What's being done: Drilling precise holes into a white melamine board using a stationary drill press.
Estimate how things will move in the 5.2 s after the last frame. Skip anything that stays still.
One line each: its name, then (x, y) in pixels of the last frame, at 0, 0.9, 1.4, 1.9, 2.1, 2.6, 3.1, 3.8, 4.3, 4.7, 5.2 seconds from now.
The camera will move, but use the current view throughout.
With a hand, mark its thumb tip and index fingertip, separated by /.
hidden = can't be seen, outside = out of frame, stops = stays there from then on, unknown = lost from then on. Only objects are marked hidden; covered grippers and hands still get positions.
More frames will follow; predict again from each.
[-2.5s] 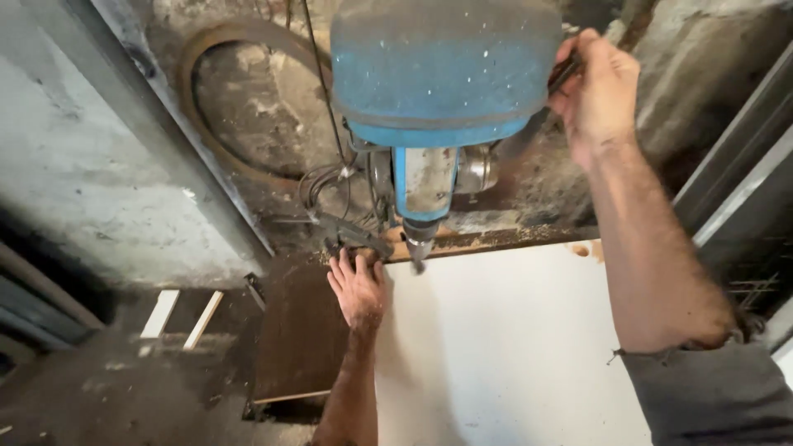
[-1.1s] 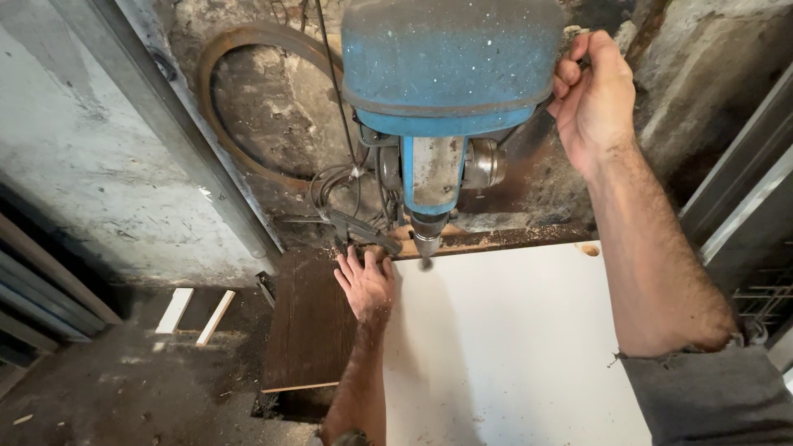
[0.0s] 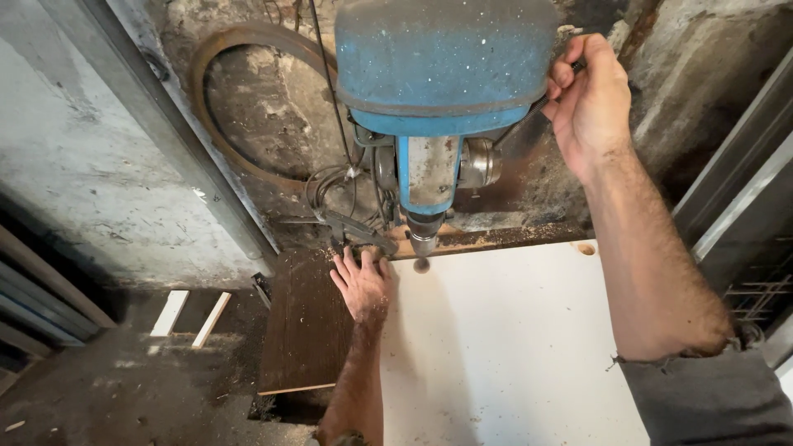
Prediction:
drill press feed lever: (527, 118) (523, 117) (521, 121) (517, 123) (517, 125) (519, 125) (519, 126) (518, 131) (518, 132) (519, 139) (521, 140)
right hand: (593, 37)/(573, 57) (592, 39)/(572, 60) (593, 46)/(574, 68) (591, 48)/(573, 70) (591, 49)/(573, 71) (594, 51)/(575, 75) (594, 53)/(574, 78) (598, 63)/(574, 87) (595, 61)/(573, 87) (602, 77)/(579, 102) (604, 81)/(577, 108)

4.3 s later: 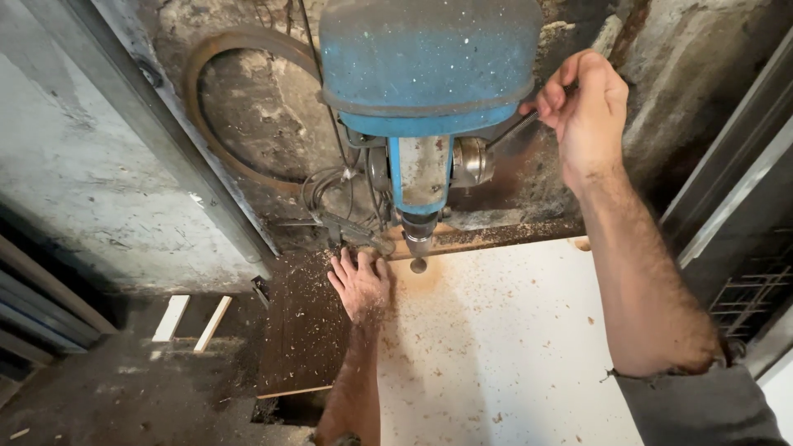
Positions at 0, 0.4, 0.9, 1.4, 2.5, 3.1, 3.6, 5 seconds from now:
drill press feed lever: (514, 129) (515, 136) (517, 137) (518, 143) (519, 151) (520, 153) (518, 157) (520, 162)
right hand: (590, 56)/(568, 82) (598, 72)/(575, 98) (599, 75)/(573, 103) (603, 90)/(575, 116) (603, 116)/(576, 144) (602, 114)/(578, 141) (602, 131)/(576, 154) (605, 144)/(575, 167)

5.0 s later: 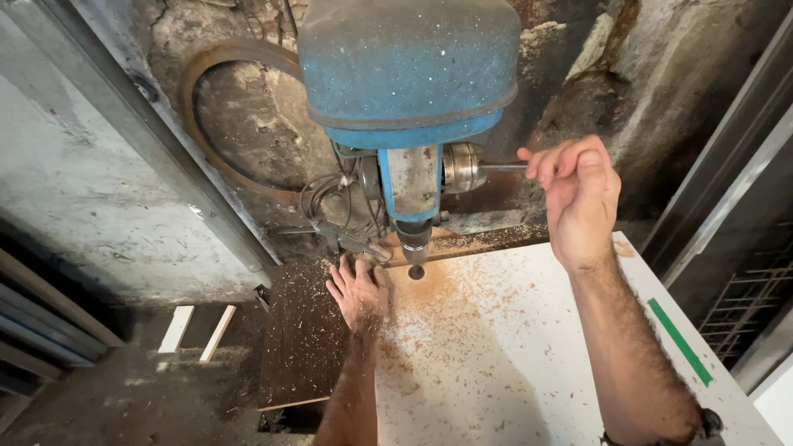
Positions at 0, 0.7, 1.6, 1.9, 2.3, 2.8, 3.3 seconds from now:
right hand: (593, 148)/(564, 172) (591, 153)/(565, 176) (590, 155)/(565, 178) (593, 157)/(565, 181) (591, 121)/(562, 148) (590, 144)/(564, 175) (590, 162)/(564, 188)

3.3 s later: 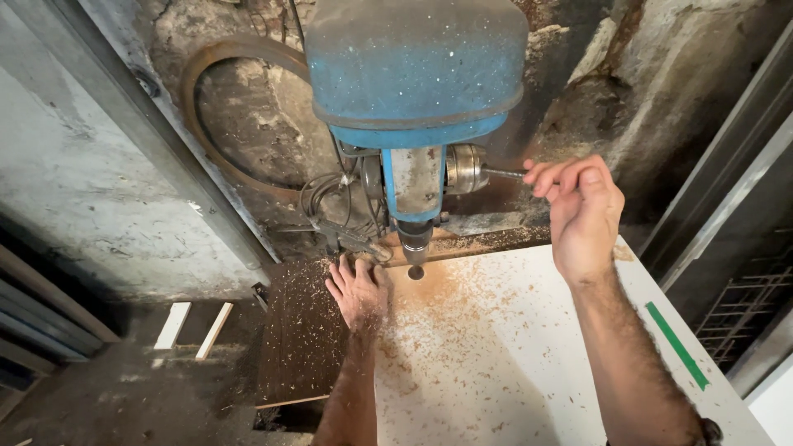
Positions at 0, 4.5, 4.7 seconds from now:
short white melamine board with green tape: (523, 349) outside outside
right hand: (593, 166)/(567, 192) outside outside

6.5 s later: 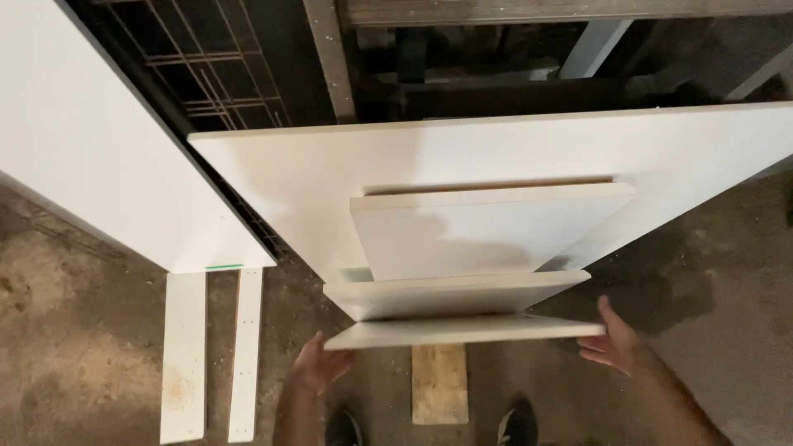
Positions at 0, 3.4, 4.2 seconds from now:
long white melamine board with green tape: (93, 155) (338, 8) outside
left hand: (321, 334)/(339, 341) (174, 146)/(179, 144) outside

